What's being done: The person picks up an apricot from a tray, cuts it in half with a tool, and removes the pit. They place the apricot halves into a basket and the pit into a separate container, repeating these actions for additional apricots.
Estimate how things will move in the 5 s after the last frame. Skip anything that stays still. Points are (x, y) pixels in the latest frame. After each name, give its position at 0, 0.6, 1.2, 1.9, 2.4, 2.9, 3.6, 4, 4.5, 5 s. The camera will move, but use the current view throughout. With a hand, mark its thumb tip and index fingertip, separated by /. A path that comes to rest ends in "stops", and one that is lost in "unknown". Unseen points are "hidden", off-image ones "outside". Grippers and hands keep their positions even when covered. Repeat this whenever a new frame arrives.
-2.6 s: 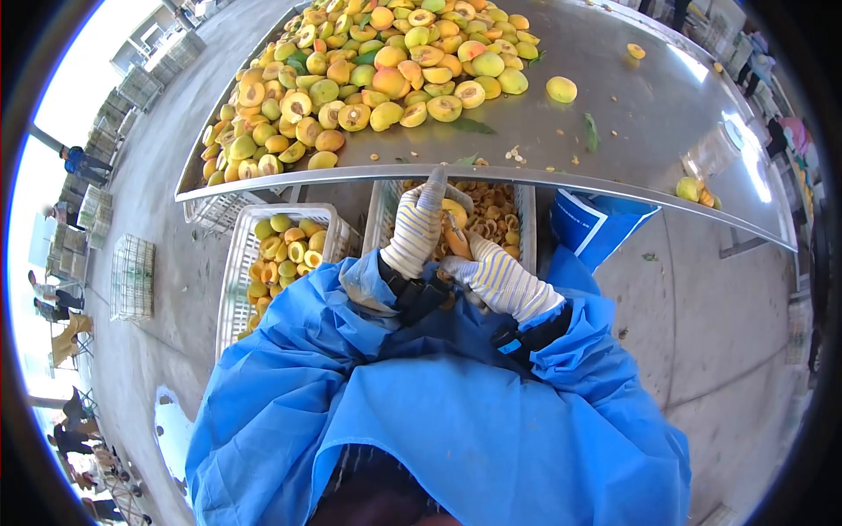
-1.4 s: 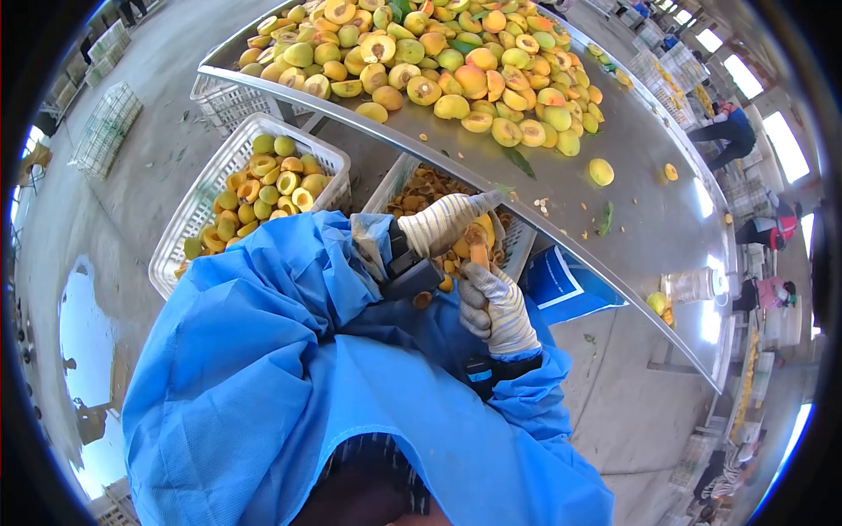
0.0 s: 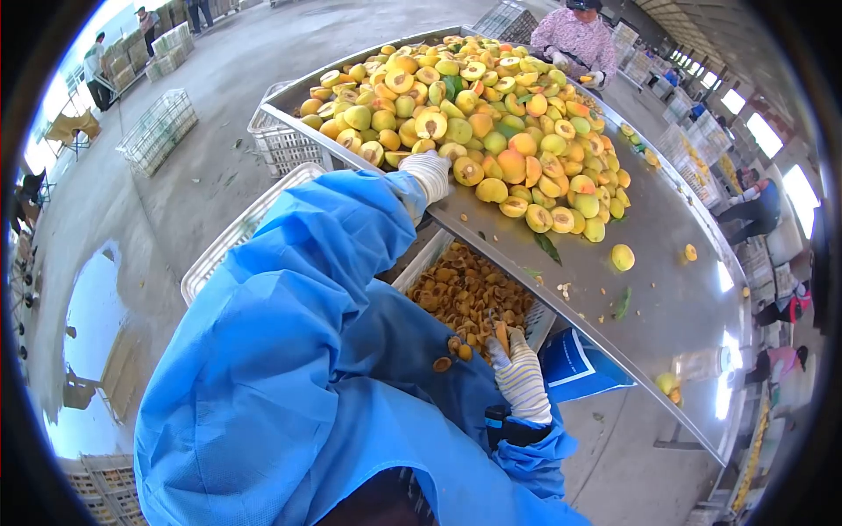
wooden-handled pitting tool: (501, 335) (523, 326) (521, 326) (511, 338) (517, 336) (508, 344) (526, 323) (512, 329) (501, 337) (506, 341)
apricot half: (424, 147) (497, 236) (516, 302) (515, 317) (495, 285) hidden hidden hidden hidden hidden
apricot half: (396, 158) (396, 158) (396, 158) (396, 158) (396, 158) (428, 190) (496, 273) (509, 302) (507, 313) (503, 316)
left hand: (450, 186)/(442, 168) (489, 209)/(513, 224) (519, 277)/(529, 283) (535, 292)/(531, 318) (508, 253)/(513, 280) (424, 185)/(411, 177) (502, 235)/(517, 252) (521, 266)/(529, 288) (534, 287)/(527, 314) (532, 290)/(528, 312)
right hand: (491, 339)/(501, 331) (514, 330)/(516, 325) (509, 334)/(527, 326) (511, 347)/(494, 348) (516, 345)/(499, 344) (503, 351)/(516, 328) (518, 331)/(522, 323) (501, 339)/(515, 339) (489, 345)/(488, 341) (503, 346)/(489, 354)

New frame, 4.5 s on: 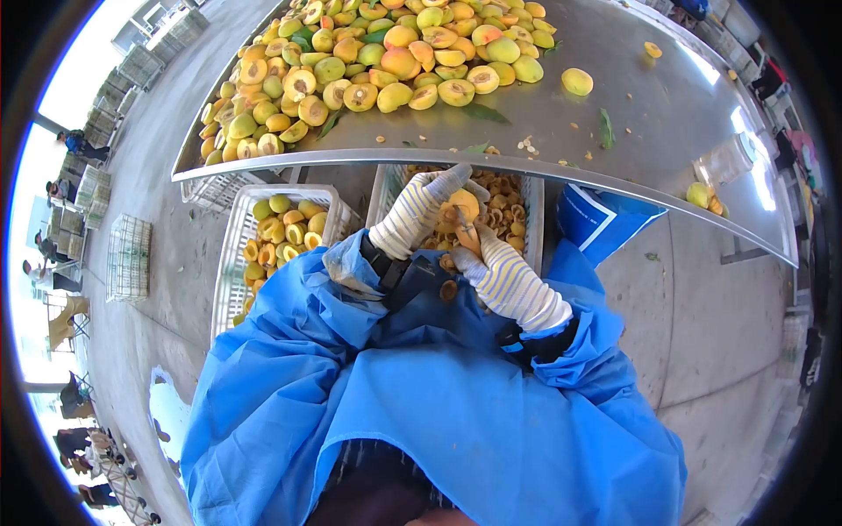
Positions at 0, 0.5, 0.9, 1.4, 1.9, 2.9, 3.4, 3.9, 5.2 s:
wooden-handled pitting tool: (467, 235) (466, 239) (463, 241) (460, 235) (491, 239) (487, 211) (482, 221) (471, 230) (464, 240)
apricot half: (395, 96) (395, 96) (395, 96) (395, 96) (395, 96) (430, 167) (464, 193) stops
left hand: (461, 164)/(481, 196) (461, 169)/(479, 193) (458, 163)/(480, 191) (460, 163)/(468, 182) (342, 187)/(333, 184) (399, 135)/(436, 135) (437, 164)/(466, 160) (447, 167)/(473, 183) (438, 154)/(467, 169)
right hand: (455, 253)/(458, 247) (463, 247)/(459, 263) (457, 248)/(454, 261) (460, 242)/(455, 256) (479, 248)/(494, 233) (472, 228)/(484, 214) (474, 235)/(492, 224) (462, 247)/(477, 232) (465, 245)/(458, 266)

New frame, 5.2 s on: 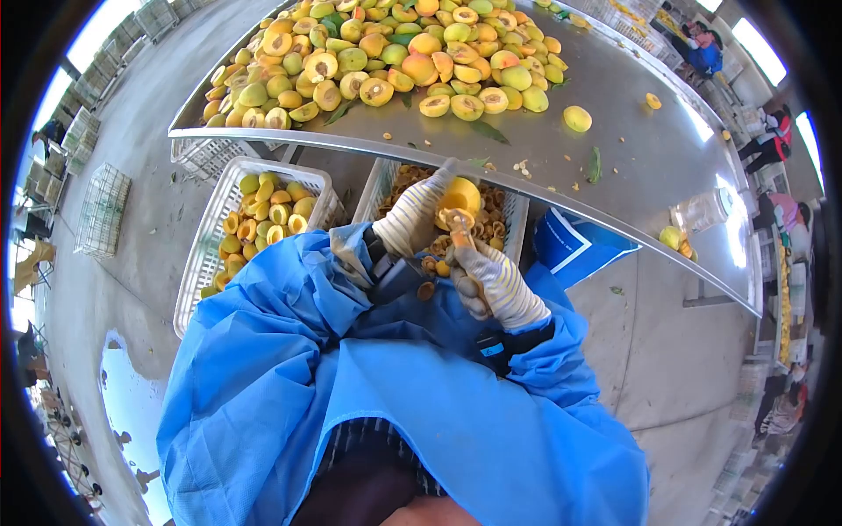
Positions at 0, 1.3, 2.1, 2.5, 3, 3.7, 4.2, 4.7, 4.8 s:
wooden-handled pitting tool: (462, 241) (466, 240) (475, 227) (467, 240) (466, 244) (481, 235) (497, 228) (485, 227) (482, 228)
apricot half: (434, 105) (445, 103) (476, 199) (468, 214) (472, 210) hidden hidden hidden hidden
apricot half: (467, 107) (467, 107) (467, 107) (467, 107) (467, 107) (467, 107) (500, 106) (454, 199) (459, 204)
left hand: (450, 159)/(470, 178) (451, 114)/(441, 99) (458, 172)/(482, 191) (463, 174)/(477, 207) (461, 160)/(489, 198) (383, 143)/(377, 115) (509, 130)/(491, 105) (432, 156)/(470, 179) (438, 160)/(473, 182)
right hand: (463, 244)/(451, 264) (456, 263)/(461, 239) (464, 247)/(478, 235) (455, 259)/(451, 263) (479, 235)/(453, 255) (470, 247)/(481, 237) (485, 238)/(489, 232) (472, 239)/(485, 225) (471, 241)/(485, 227)

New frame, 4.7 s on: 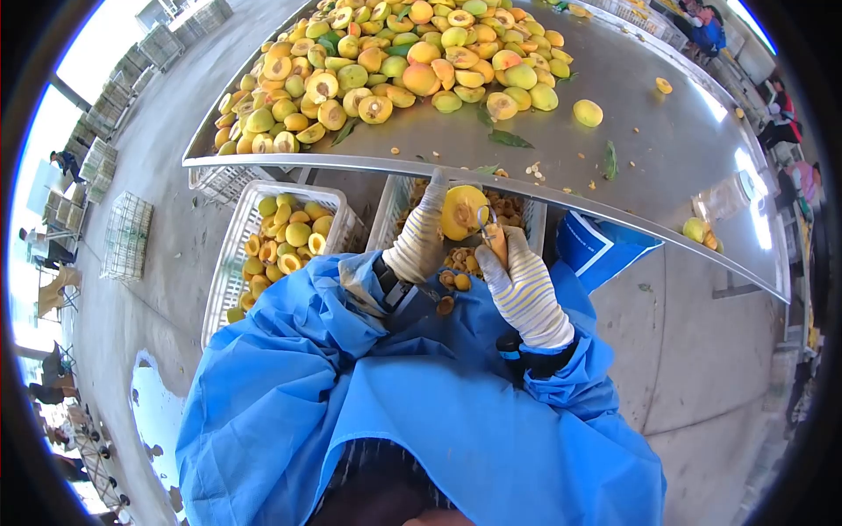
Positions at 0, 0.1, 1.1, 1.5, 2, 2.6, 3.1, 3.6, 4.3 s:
wooden-handled pitting tool: (495, 239) (492, 241) (482, 259) (477, 261) (474, 262) (495, 258) (481, 256) (490, 246) (488, 245)
apricot half: (463, 212) (468, 216) (477, 231) (478, 233) (474, 235) hidden hidden hidden hidden
apricot half: (375, 108) (375, 108) (375, 108) (375, 108) (375, 108) (375, 108) (377, 107) (408, 117) (472, 217)
left hand: (433, 170)/(478, 189) (439, 174)/(480, 193) (469, 197)/(490, 216) (470, 191)/(498, 212) (474, 187)/(498, 222) (295, 196)/(290, 190) (382, 108)/(369, 98) (413, 107)/(415, 101) (459, 182)/(483, 190)
right hand: (482, 253)/(496, 237) (481, 255)/(496, 238) (468, 263)/(464, 253) (486, 251)/(473, 279) (480, 253)/(468, 283) (485, 270)/(500, 240) (472, 270)/(488, 244) (480, 261)/(486, 247) (478, 259)/(497, 243)

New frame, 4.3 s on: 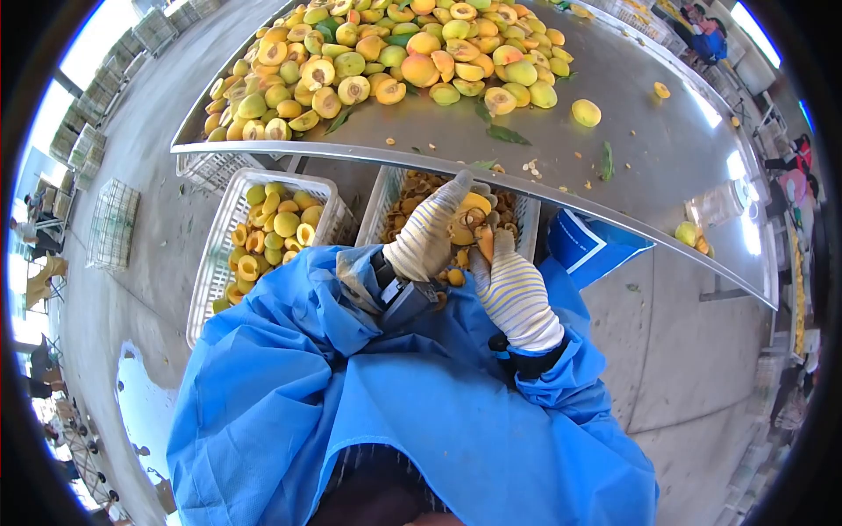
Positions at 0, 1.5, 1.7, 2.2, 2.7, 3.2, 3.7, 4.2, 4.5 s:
wooden-handled pitting tool: (485, 242) (498, 237) (483, 249) (478, 256) (475, 256) (472, 251) (486, 255) stops
left hand: (460, 177)/(482, 186) (485, 202)/(492, 188) (465, 182)/(489, 206) (469, 187)/(488, 216) (474, 183)/(495, 213) (466, 175)/(494, 204) (318, 196)/(308, 189) (404, 93)/(391, 82) (401, 92)/(392, 79)
right hand: (475, 255)/(494, 240) (482, 249)/(483, 248) (472, 260)/(478, 246) (467, 259)/(466, 256) (479, 254)/(461, 278) (484, 243)/(465, 269) (480, 267)/(490, 238) (484, 268)/(486, 221) (487, 271)/(493, 220)

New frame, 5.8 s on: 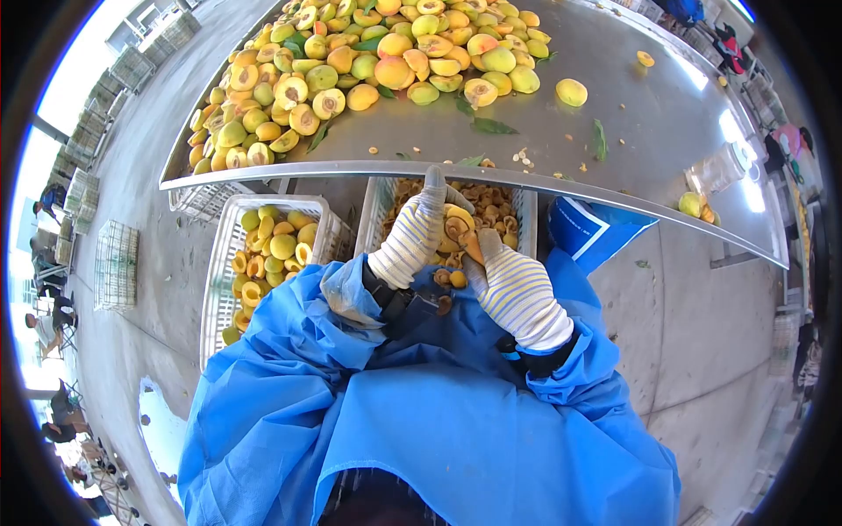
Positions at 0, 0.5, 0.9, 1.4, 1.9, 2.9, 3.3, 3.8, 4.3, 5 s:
left hand: (433, 170)/(468, 211) (447, 181)/(462, 222) (443, 174)/(465, 199) (425, 170)/(468, 206) (437, 171)/(472, 212) (466, 191)/(473, 213) stops
right hand: (469, 261)/(480, 244) (462, 266)/(477, 254) (460, 255)/(474, 247) (455, 261)/(469, 242) (454, 261)/(460, 242) (457, 261)/(459, 268) (458, 258)/(458, 276) stops

